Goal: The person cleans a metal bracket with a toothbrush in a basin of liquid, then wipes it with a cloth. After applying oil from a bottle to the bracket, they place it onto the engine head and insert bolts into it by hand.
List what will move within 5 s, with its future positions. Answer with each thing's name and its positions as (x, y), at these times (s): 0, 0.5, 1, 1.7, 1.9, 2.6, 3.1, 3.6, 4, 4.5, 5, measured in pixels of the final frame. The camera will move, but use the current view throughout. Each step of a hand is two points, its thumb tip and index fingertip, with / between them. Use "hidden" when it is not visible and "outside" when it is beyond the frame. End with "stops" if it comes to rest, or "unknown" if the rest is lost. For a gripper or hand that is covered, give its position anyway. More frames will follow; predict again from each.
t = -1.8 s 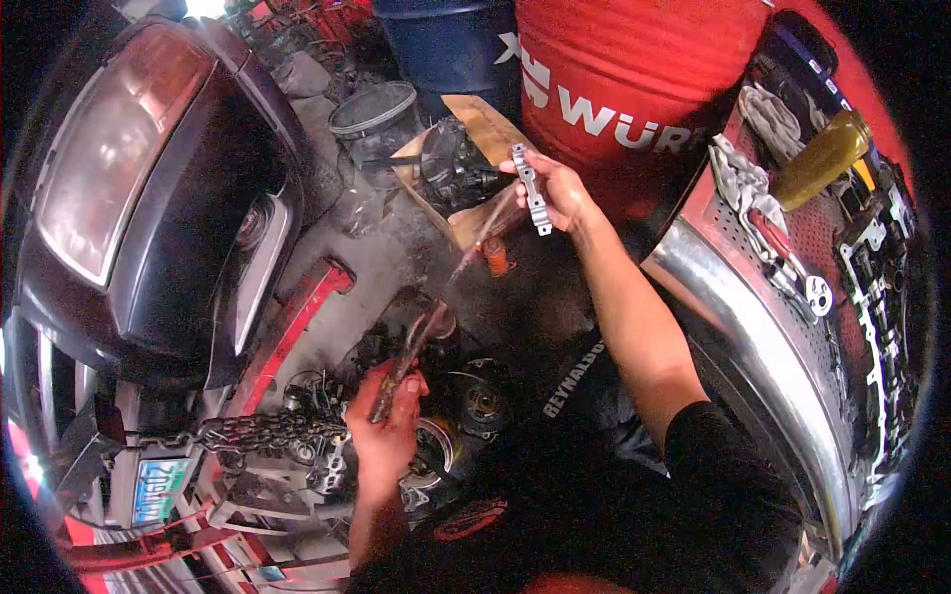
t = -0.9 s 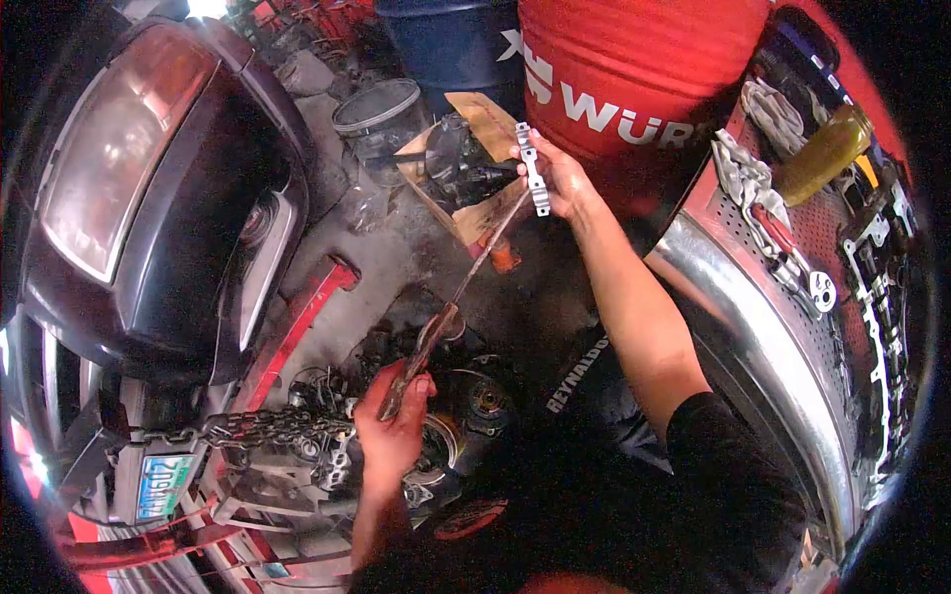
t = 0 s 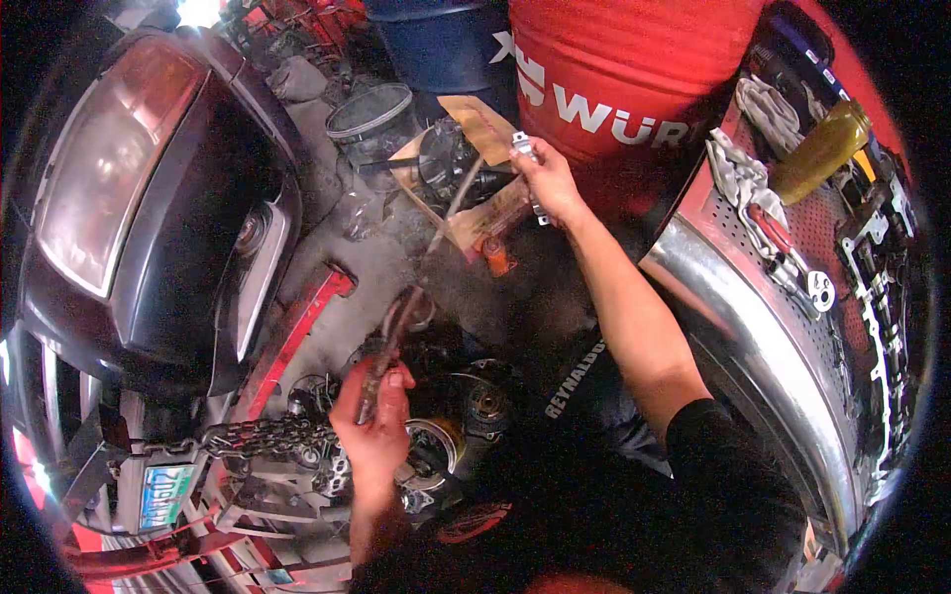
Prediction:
silver metal camshaft bracket: (528, 166) (523, 180) (518, 171) (528, 169) (535, 174) (542, 196) (531, 201) (541, 187) (545, 180) (536, 199) (532, 314)
long-nozzle air blow gun: (407, 309) (426, 308) (419, 342) (440, 347) (439, 346) (417, 342) (416, 330) (436, 364) (443, 367) (424, 337) (499, 265)
left hand: (401, 375)/(399, 361) (409, 369)/(408, 354) (398, 402)/(400, 389) (415, 411)/(411, 396) (419, 410)/(416, 398) (407, 402)/(405, 388) (406, 387)/(405, 375) (412, 418)/(409, 402) (413, 419)/(413, 404) (402, 396)/(403, 378) (487, 302)/(491, 276)
right hand: (512, 155)/(508, 151) (521, 160)/(506, 138) (517, 149)/(501, 142) (531, 142)/(514, 141) (532, 146)/(521, 151) (532, 163)/(511, 170) (522, 171)/(510, 162) (532, 144)/(514, 151) (544, 138)/(519, 149) (536, 158)/(518, 163) (499, 348)/(506, 284)

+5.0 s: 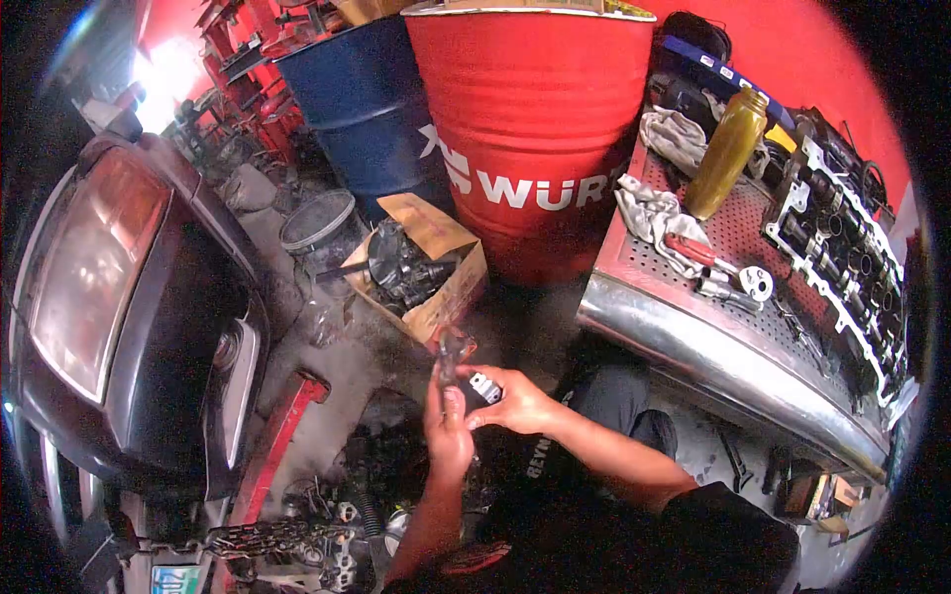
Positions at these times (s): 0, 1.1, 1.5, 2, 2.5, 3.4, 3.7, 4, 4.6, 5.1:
silver metal camshaft bracket: (486, 389) (528, 433) (521, 449) (526, 434) (524, 445) (532, 428) (530, 429) (529, 430) (541, 432) (539, 444)
long-nozzle air blow gun: (447, 353) (465, 384) (447, 408) (462, 397) (455, 409) (466, 388) (466, 392) (464, 398) (475, 395) (470, 405)
left hand: (442, 387)/(443, 364) (385, 257)/(376, 260) (392, 310)/(406, 284) (335, 265)/(348, 288) (386, 284)/(392, 294) (348, 271)/(360, 272) (332, 277)/(363, 264) (342, 272)/(368, 264) (375, 291)/(375, 284) (368, 276)/(363, 266)
right hand: (462, 425)/(458, 368) (514, 484)/(477, 428) (519, 499)/(474, 453) (521, 484)/(481, 434) (521, 492)/(479, 444) (526, 476)/(485, 425) (527, 478)/(486, 432) (526, 474)/(486, 433) (533, 479)/(493, 431) (536, 485)/(494, 439)

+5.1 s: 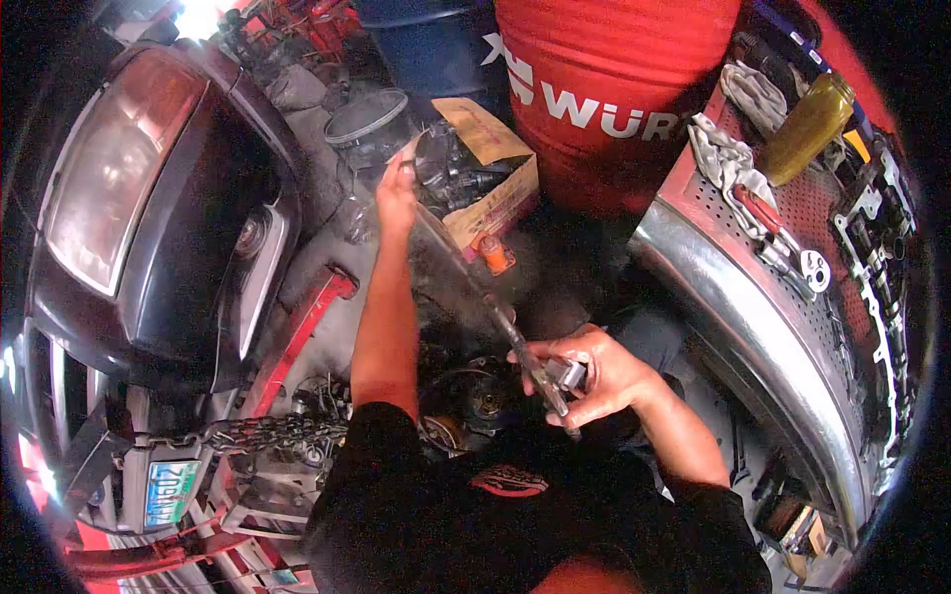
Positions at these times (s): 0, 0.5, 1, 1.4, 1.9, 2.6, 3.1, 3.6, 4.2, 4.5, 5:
long-nozzle air blow gun: (499, 315) (501, 308) (487, 319) (495, 318) (498, 318) (494, 330) (503, 317) (499, 327) (506, 315) (485, 330) (497, 315)
left hand: (411, 169)/(407, 158) (423, 195)/(423, 166) (353, 162)/(372, 174) (420, 183)/(421, 184) (374, 177)/(384, 199) (357, 180)/(385, 160) (409, 197)/(406, 190) (412, 184)/(406, 168) (420, 225)/(429, 191) (423, 230)/(439, 202) (434, 237)/(453, 212)

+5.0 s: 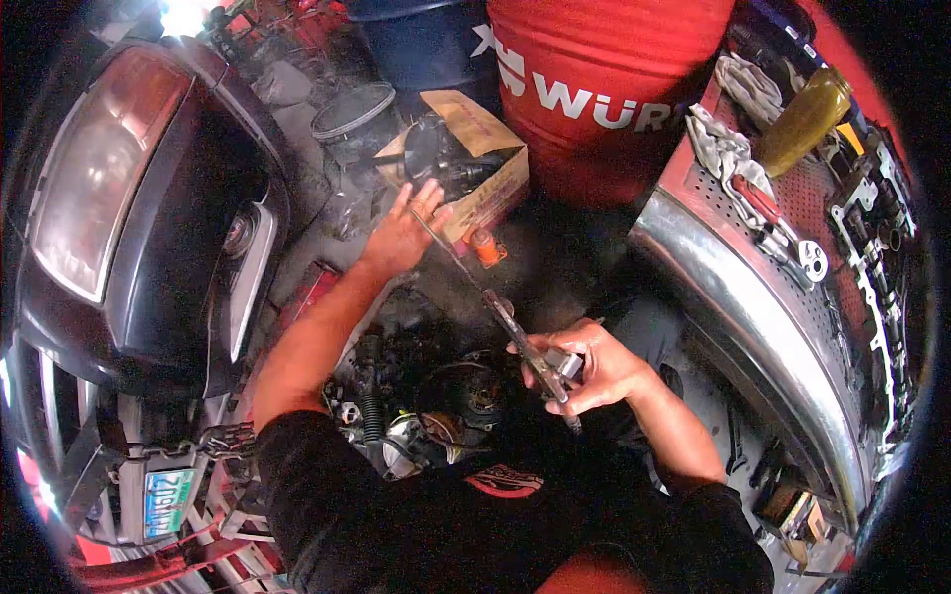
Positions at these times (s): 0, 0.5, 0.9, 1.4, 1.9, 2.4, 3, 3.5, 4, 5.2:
silver metal camshaft bracket: (563, 362) (482, 305) (517, 219) (526, 213) (529, 216) (540, 214) (556, 201) (568, 194) (558, 215) (635, 373)
long-nozzle air blow gun: (498, 309) (454, 279) (411, 314) (442, 339) (433, 325) (448, 331) (460, 341) (465, 344) (447, 335) (476, 191)
left hand: (428, 230)/(447, 205) (490, 338)/(457, 278) (418, 374)/(401, 338) (423, 392)/(420, 368) (422, 381)/(422, 357) (430, 388)/(427, 360) (440, 403)/(439, 378) (442, 403)/(440, 376) (415, 387)/(424, 372) (471, 196)/(446, 175)
right hand: (549, 411)/(517, 346) (464, 335)/(463, 295) (520, 180)/(501, 191) (529, 181)/(514, 177) (529, 186)/(517, 179) (531, 180)/(524, 175) (558, 169)/(553, 161) (576, 167)/(565, 170) (550, 175)/(543, 187) (643, 354)/(625, 329)

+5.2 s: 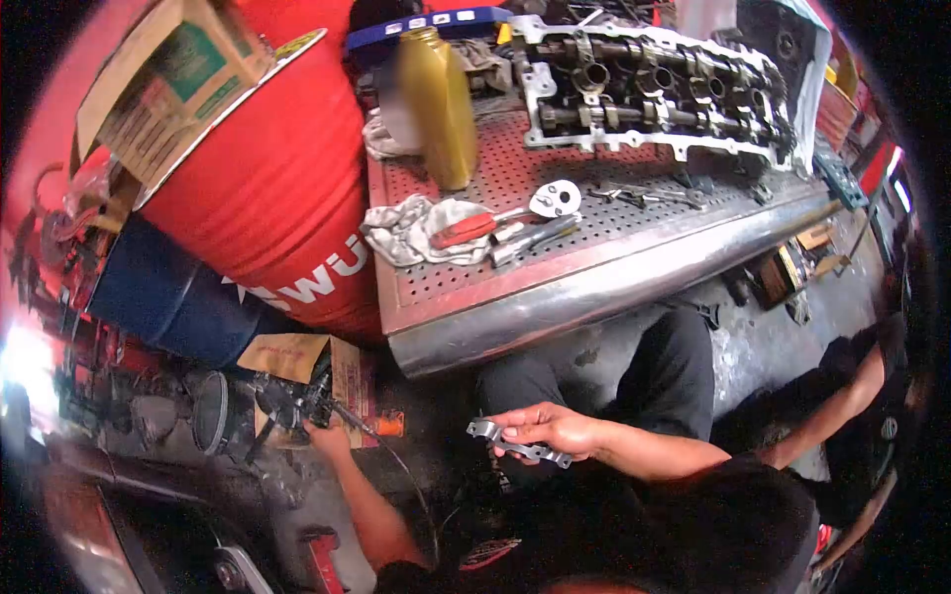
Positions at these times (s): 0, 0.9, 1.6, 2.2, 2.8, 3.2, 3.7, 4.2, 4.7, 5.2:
silver metal camshaft bracket: (519, 444) (598, 299) (595, 307) (596, 315) (588, 306) (581, 286) (585, 268) (569, 227) stops
gold plastic oil bottle: (438, 113) (447, 121) (414, 95) (420, 73) (440, 68) (437, 75) (470, 110) (468, 101) stops
left hand: (330, 416)/(302, 418) (443, 110)/(407, 99) (427, 160)/(394, 156) (447, 148)/(413, 144) (465, 147)/(431, 143) (455, 136)/(411, 137) (471, 72)/(431, 70) (509, 221)/(563, 169) (497, 243)/(538, 180) (486, 226)/(537, 168)
right hand: (507, 432)/(482, 426) (602, 259)/(568, 271) (599, 267)/(569, 280) (600, 276)/(577, 289) (592, 269)/(567, 282) (587, 245)/(553, 251) (590, 227)/(556, 232) (567, 195)/(541, 202) (563, 201)/(535, 212) (569, 202)/(547, 215)

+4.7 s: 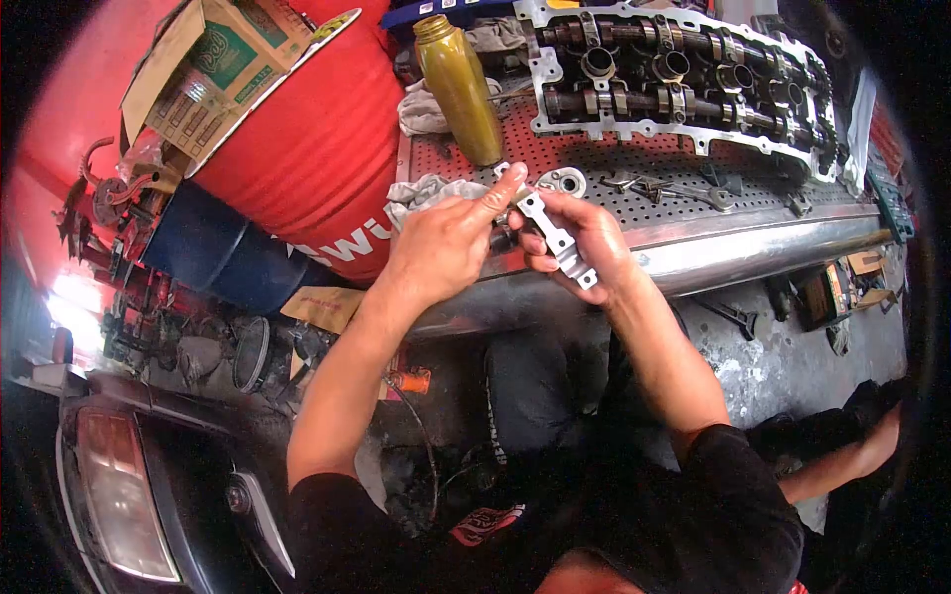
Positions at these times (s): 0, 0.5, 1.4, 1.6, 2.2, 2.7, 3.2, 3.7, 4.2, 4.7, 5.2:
silver metal camshaft bracket: (547, 227) (559, 223) (567, 212) (557, 216) (552, 227) (552, 227) (549, 207) (565, 160) (564, 153) (563, 158) (634, 155)
gold plastic oil bottle: (459, 92) (459, 92) (459, 99) (432, 98) (427, 61) (432, 56) (445, 110) (464, 98) stops
left hand: (481, 229)/(518, 171) (475, 211)/(522, 158) (459, 95)/(431, 98) (448, 136)/(413, 150) (457, 121)/(429, 128) (464, 121)/(436, 128) (436, 63)/(406, 82) (459, 32)/(436, 24) (529, 201)/(592, 171) (540, 235)/(581, 178) (603, 216)/(662, 178)
right hand: (547, 191)/(517, 201) (558, 192)/(535, 204) (570, 181)/(545, 186) (562, 182)/(535, 187) (555, 194)/(528, 198) (555, 195)/(529, 200) (556, 174)/(528, 180) (572, 128)/(548, 132) (571, 132)/(550, 138) (569, 136)/(547, 141) (643, 126)/(622, 128)

